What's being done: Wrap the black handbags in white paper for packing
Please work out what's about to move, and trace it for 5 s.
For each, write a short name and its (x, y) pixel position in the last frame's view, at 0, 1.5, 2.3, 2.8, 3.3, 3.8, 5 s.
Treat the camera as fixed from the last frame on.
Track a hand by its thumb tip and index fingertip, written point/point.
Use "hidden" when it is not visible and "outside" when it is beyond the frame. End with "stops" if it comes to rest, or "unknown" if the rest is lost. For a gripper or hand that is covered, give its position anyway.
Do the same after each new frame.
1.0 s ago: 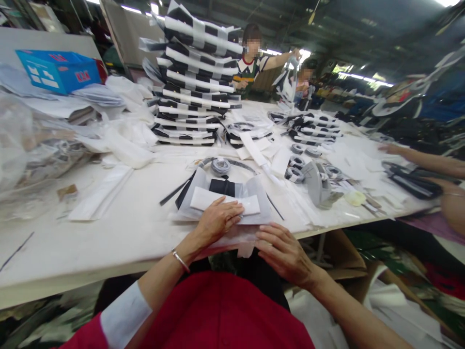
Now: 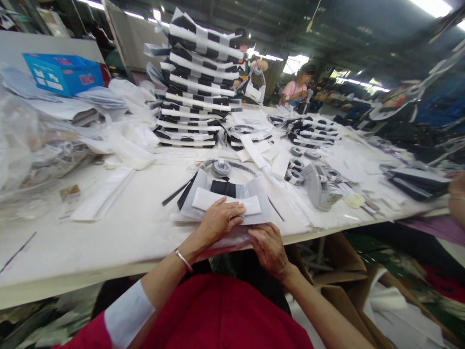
translucent white paper strip: (246, 238) (244, 237) (240, 201) (242, 203) (245, 206) (243, 204) (243, 201)
left hand: (241, 219)/(247, 212) (243, 220)/(247, 216) (234, 215)/(239, 207) (241, 218)/(239, 208) (238, 212)/(237, 216) (236, 208)/(236, 213) (235, 207)/(239, 208)
right hand: (255, 241)/(248, 233) (247, 236)/(239, 236) (243, 206)/(244, 209) (243, 206)/(247, 212) (254, 221)/(249, 218) (244, 213)/(248, 217) (245, 207)/(250, 211)

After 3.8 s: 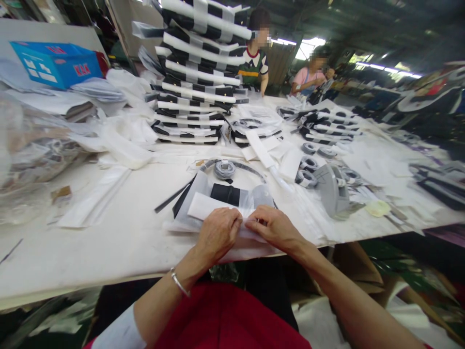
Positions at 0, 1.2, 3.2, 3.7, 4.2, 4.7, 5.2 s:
left hand: (237, 218)/(238, 224) (236, 217)/(241, 218) (248, 235)/(254, 224) (248, 237)/(252, 224) (249, 252)/(258, 226) stops
right hand: (247, 225)/(252, 229) (249, 216)/(254, 221) (364, 188)/(366, 194) (357, 217)/(366, 224) (267, 230)/(274, 230) (250, 223)/(252, 220) (246, 222)/(246, 214)

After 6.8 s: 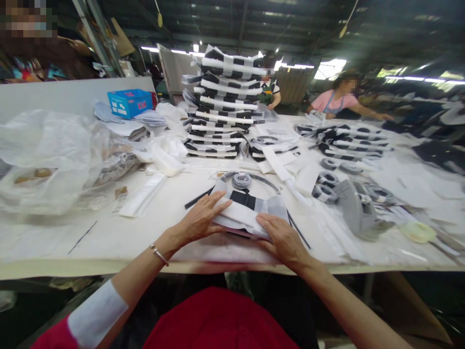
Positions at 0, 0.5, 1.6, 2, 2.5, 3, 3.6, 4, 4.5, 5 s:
left hand: (225, 231)/(230, 203) (221, 190)/(214, 193) (223, 213)/(229, 202) (211, 222)/(223, 213) (223, 229)/(231, 217) (215, 227)/(229, 220) (218, 224)/(229, 216) (217, 224)/(234, 210) (214, 224)/(229, 217) (205, 228)/(217, 216)
right hand: (261, 238)/(255, 220) (245, 217)/(259, 220) (225, 215)/(227, 208) (220, 236)/(225, 219) (228, 232)/(232, 221) (237, 227)/(228, 218) (229, 235)/(231, 213) (239, 218)/(235, 210) (231, 225)/(229, 216) (356, 233)/(354, 233)

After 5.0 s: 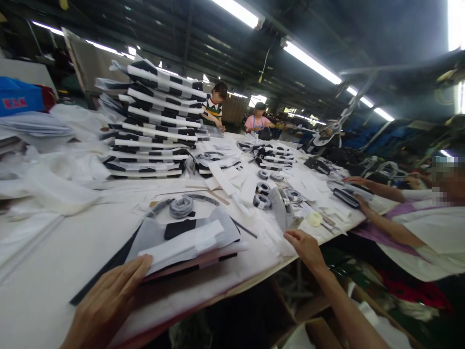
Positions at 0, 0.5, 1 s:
right hand: (285, 234)/(284, 234) (287, 242)/(284, 245) (293, 238)/(289, 239)

